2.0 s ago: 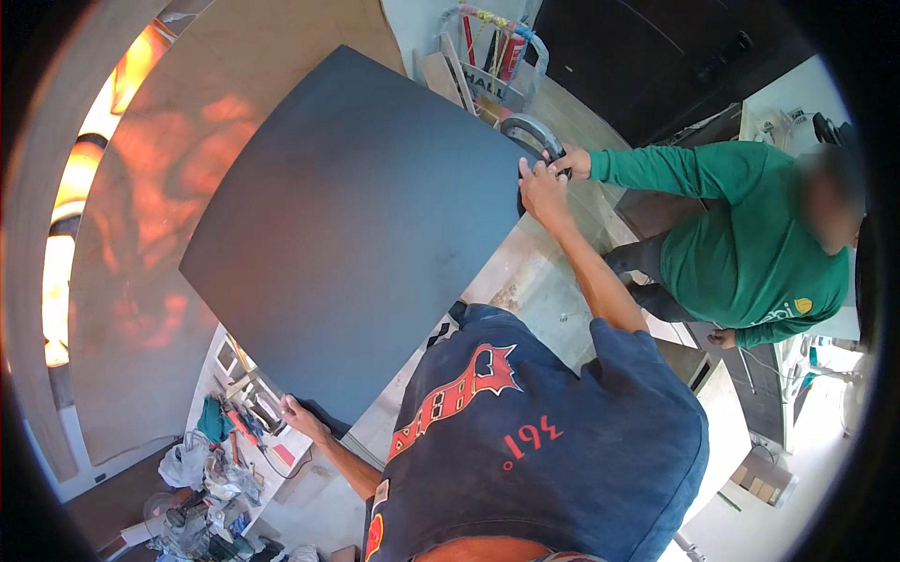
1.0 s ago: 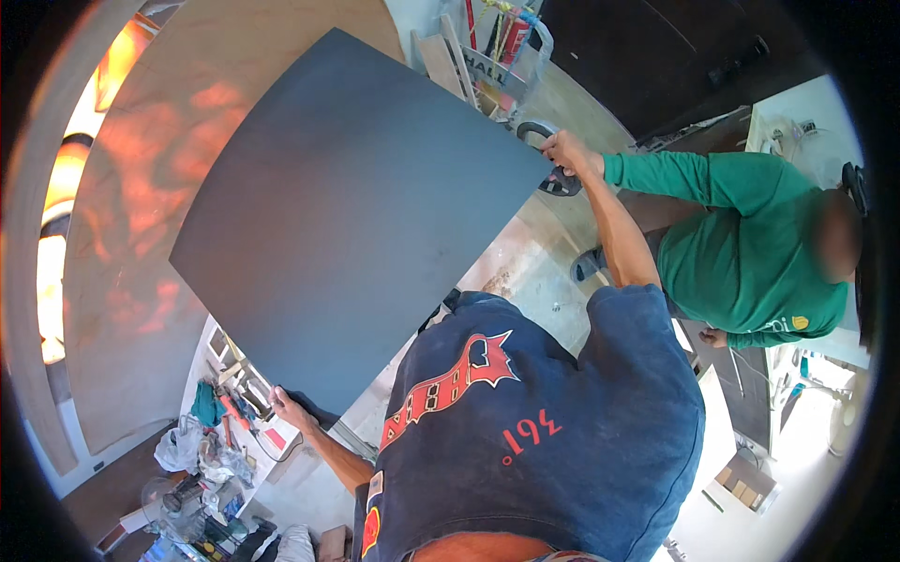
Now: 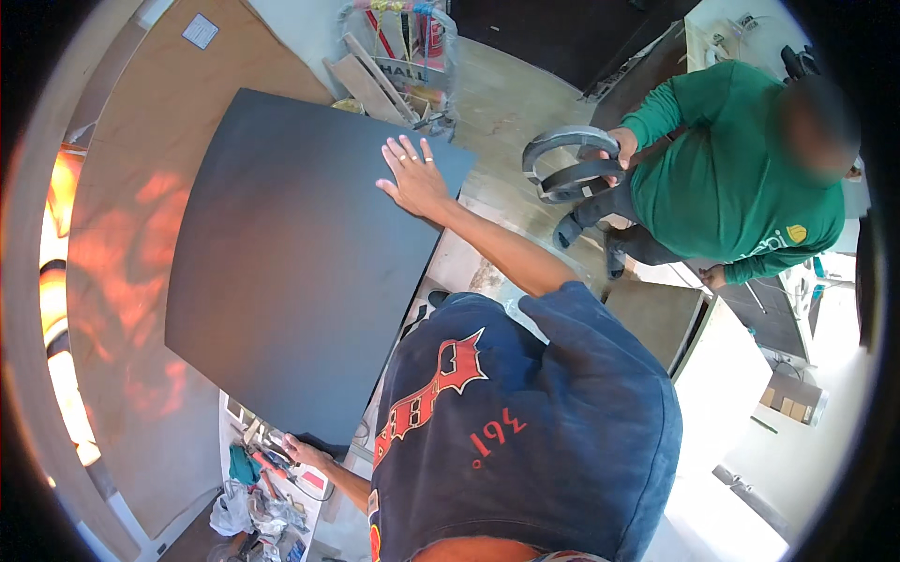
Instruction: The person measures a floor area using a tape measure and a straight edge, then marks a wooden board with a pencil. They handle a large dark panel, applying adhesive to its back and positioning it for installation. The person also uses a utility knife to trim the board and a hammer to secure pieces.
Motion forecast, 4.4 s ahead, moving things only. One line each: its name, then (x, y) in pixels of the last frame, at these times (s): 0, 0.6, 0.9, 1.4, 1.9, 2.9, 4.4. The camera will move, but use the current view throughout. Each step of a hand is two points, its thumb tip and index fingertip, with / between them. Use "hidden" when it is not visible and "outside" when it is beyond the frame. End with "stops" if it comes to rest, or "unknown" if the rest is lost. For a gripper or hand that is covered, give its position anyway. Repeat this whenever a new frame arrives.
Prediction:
left hand: (286, 435)/(287, 432) (284, 435)/(285, 432) (281, 430)/(280, 429) (283, 441)/(281, 439) (292, 436)/(292, 432) (316, 459)/(315, 450) (384, 539)/(385, 535)
right hand: (383, 180)/(389, 146) (387, 134)/(398, 123) (359, 176)/(362, 149) (335, 179)/(340, 154) (372, 114)/(375, 105) (314, 415)/(290, 411) (354, 549)/(347, 550)

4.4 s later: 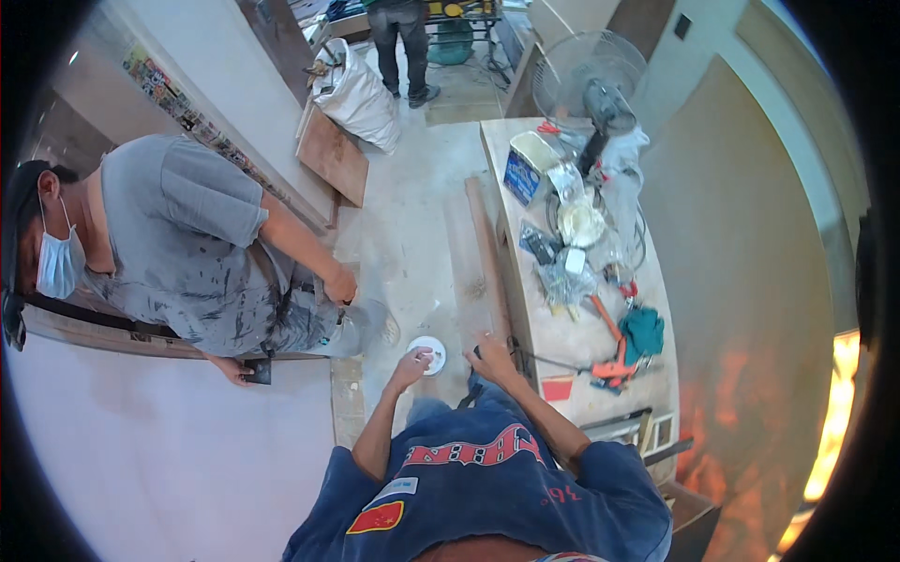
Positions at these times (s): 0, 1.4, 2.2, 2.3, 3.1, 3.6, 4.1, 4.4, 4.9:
left hand: (430, 360)/(430, 353) (418, 73)/(411, 68) (396, 68)/(396, 70) (407, 57)/(409, 57) (375, 27)/(369, 30) (348, 11)/(344, 14) (336, 5)/(332, 8) (327, 11)/(326, 14) (326, 27)/(326, 31)
right hand: (469, 352)/(475, 328) (431, 61)/(418, 69) (419, 49)/(420, 53) (440, 69)/(441, 72) (404, 10)/(403, 14) (333, 6)/(331, 9) (333, 13)/(333, 15) (327, 23)/(328, 26) (349, 33)/(350, 34)

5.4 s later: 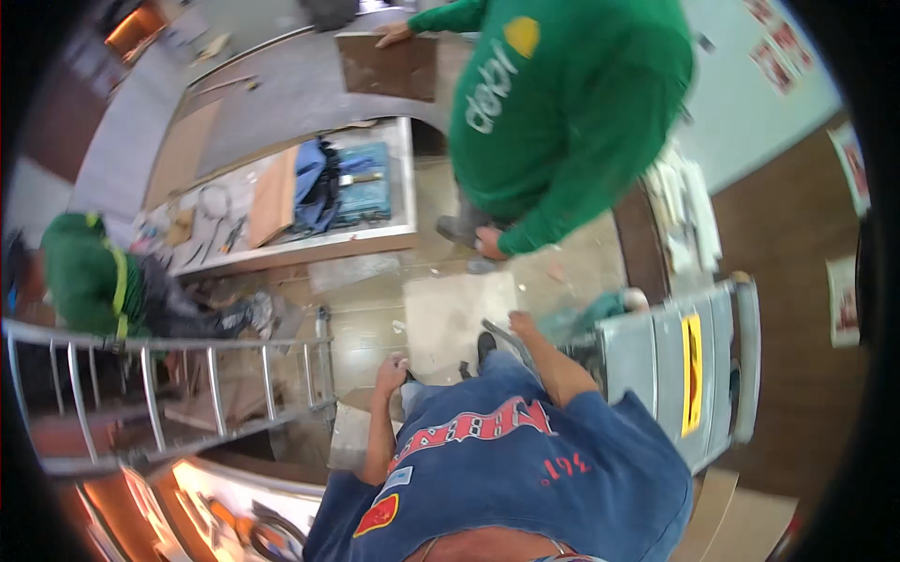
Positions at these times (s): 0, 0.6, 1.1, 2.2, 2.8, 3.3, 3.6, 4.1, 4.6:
square plywood board: (271, 197) (271, 197) (271, 197) (253, 208) (213, 158) (196, 115) (174, 110) (152, 118) (137, 163)
square plywood board: hidden hidden hidden (294, 173) (236, 156) (219, 108) (196, 105) (165, 119) (134, 177)
left hand: (394, 368)/(387, 362) (388, 355)/(378, 349) (287, 360)/(280, 358) (183, 228)/(185, 227) (126, 157)/(128, 157) (105, 158)/(108, 157) (122, 108)/(125, 108) (133, 111)/(137, 112) (145, 131)/(149, 133)
right hand: (490, 318)/(487, 317) (492, 314)/(490, 314) (331, 246)/(328, 249) (279, 216)/(299, 204) (227, 170)/(238, 161) (202, 129)/(216, 119) (176, 123)/(187, 114) (142, 136)/(149, 136) (130, 174)/(128, 185)

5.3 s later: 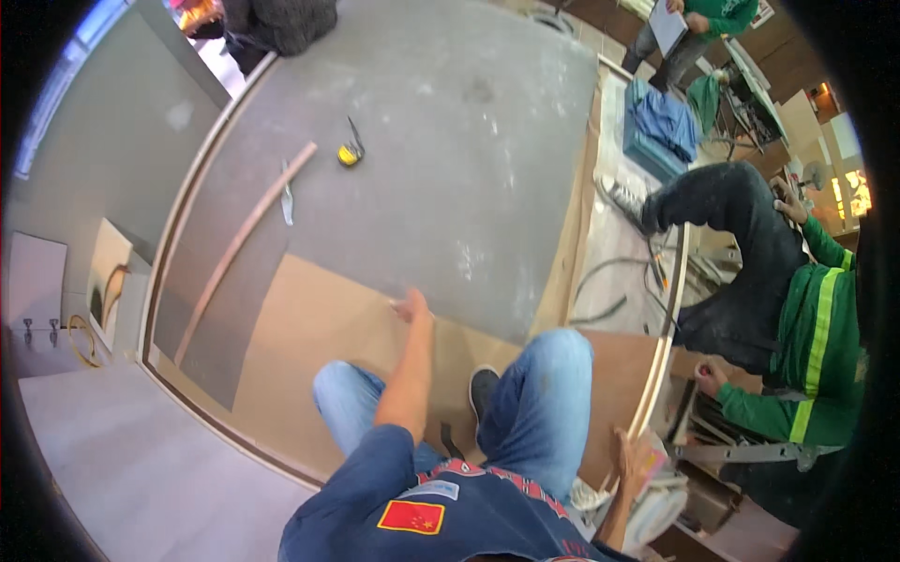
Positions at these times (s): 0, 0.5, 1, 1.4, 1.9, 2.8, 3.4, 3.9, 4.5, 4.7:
square plywood board: (616, 400) (623, 389) (624, 389) (623, 394) (615, 392) (634, 380) (627, 381) stops
large dusty gray laminate sheet: (443, 176) (428, 170) (434, 177) (431, 186) (433, 195) (443, 214) (457, 229) (447, 241) (440, 259) (442, 255)
left hand: (407, 286)/(390, 301) (394, 285)/(392, 292) (408, 292)/(405, 299) (405, 313)/(402, 319) (407, 328)/(403, 333) (398, 332)/(394, 338) (380, 384)/(376, 389) (366, 405)/(364, 411) (376, 407)/(365, 412) (378, 411)/(368, 417)
right hand: (618, 432)/(642, 426) (620, 426)/(643, 415) (623, 423)/(640, 413) (619, 423)/(636, 413) (618, 420)/(635, 410) (653, 398)/(658, 388) (666, 393)/(666, 380) stops

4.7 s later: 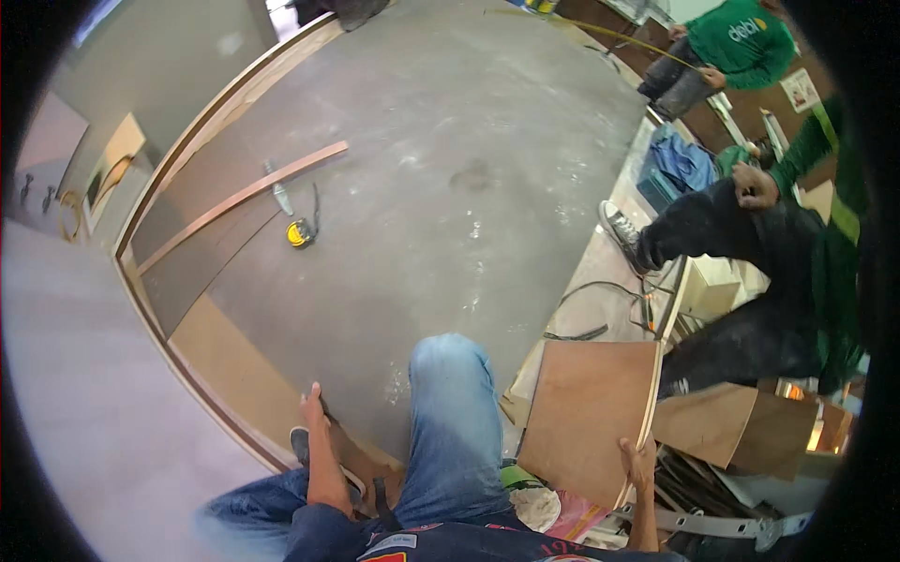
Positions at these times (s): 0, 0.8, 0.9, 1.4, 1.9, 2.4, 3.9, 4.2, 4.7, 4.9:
square plywood board: (588, 419) (585, 423) (584, 420) (584, 426) (582, 425) (610, 410) (542, 278) (549, 277) (556, 280) (556, 280)
large dusty gray laminate sheet: (422, 239) (424, 232) (419, 231) (405, 253) (397, 256) (407, 236) stops
left hand: (316, 384)/(306, 389) (311, 380)/(302, 386) (312, 381)/(302, 387) (316, 382)/(309, 391) (330, 383)/(319, 389) (352, 371)/(344, 373) (381, 403)/(354, 378) (390, 401)/(361, 378) (378, 291)/(371, 277) (344, 264)/(339, 246)
right hand: (627, 439)/(632, 425) (617, 447)/(621, 438) (618, 444)/(623, 435) (618, 443)/(628, 423) (612, 444)/(624, 424) (649, 428)/(652, 422) (576, 314)/(569, 316) (579, 319)/(582, 330) (718, 533)/(723, 530) (680, 526)/(681, 529)

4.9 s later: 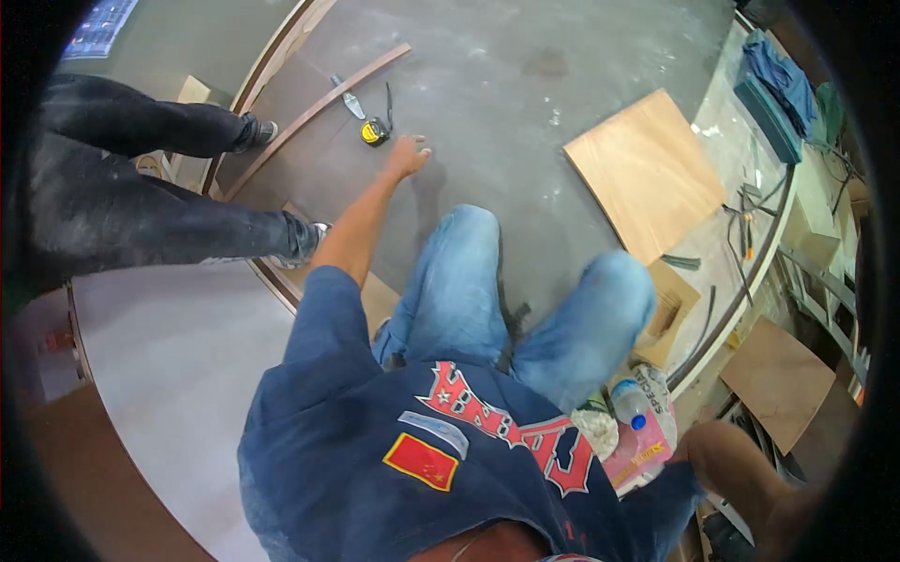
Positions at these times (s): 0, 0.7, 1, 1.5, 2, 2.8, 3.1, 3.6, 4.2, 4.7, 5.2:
square plywood board: (645, 171) (645, 171) (645, 171) (645, 171) (645, 171) (645, 171) (645, 171) (645, 171) (654, 182) (662, 189) (689, 168)
yellow and black tape measure: (374, 132) (374, 132) (374, 132) (374, 132) (375, 147) (368, 154) (368, 154) (375, 145) stops
left hand: (424, 150)/(417, 135) (441, 209)/(429, 172) (439, 209)/(427, 171) (434, 211)/(417, 181) (382, 158)/(365, 150) (376, 162)/(362, 150) (376, 162)/(363, 150) (385, 147)/(369, 133) (575, 182)/(566, 162) (574, 172)/(583, 150) (629, 110)/(625, 92)
right hand: (720, 504)/(719, 510) (668, 196)/(668, 199) (670, 190)/(670, 193) (666, 192)/(664, 195) (666, 195)/(663, 197) (675, 191)/(672, 195) (673, 194)/(671, 197) (681, 225)/(675, 225) (679, 265)/(674, 266) (691, 272)/(700, 257) (727, 242)/(727, 237)

